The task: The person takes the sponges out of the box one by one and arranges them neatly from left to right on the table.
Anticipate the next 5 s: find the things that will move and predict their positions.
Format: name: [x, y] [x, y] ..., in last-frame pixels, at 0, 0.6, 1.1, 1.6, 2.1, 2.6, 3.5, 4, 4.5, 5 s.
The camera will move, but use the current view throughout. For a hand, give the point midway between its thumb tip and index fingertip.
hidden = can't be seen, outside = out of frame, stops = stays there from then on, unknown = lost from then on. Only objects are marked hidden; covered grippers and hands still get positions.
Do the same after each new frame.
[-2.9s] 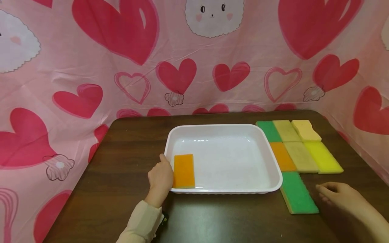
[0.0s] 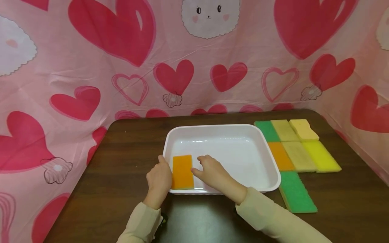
orange sponge: [183, 172] [183, 172] [182, 172] [182, 172] [182, 172] [181, 170] [180, 167] [182, 165] [185, 160] [190, 153]
right hand: [195, 167] [189, 172] [189, 176] [189, 177] [189, 178] [188, 178] [187, 169] [189, 167] [193, 162] [198, 155]

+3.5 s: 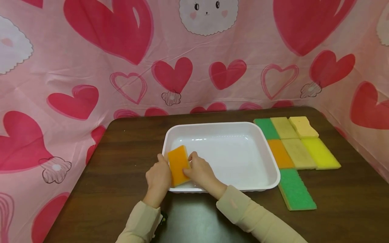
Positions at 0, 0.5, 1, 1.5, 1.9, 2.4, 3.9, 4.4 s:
orange sponge: [179, 166] [181, 164] [185, 159] [189, 151] [194, 145] [204, 138] [263, 134] [286, 138]
right hand: [186, 167] [188, 165] [192, 160] [197, 153] [204, 147] [216, 141] [277, 136] [300, 142]

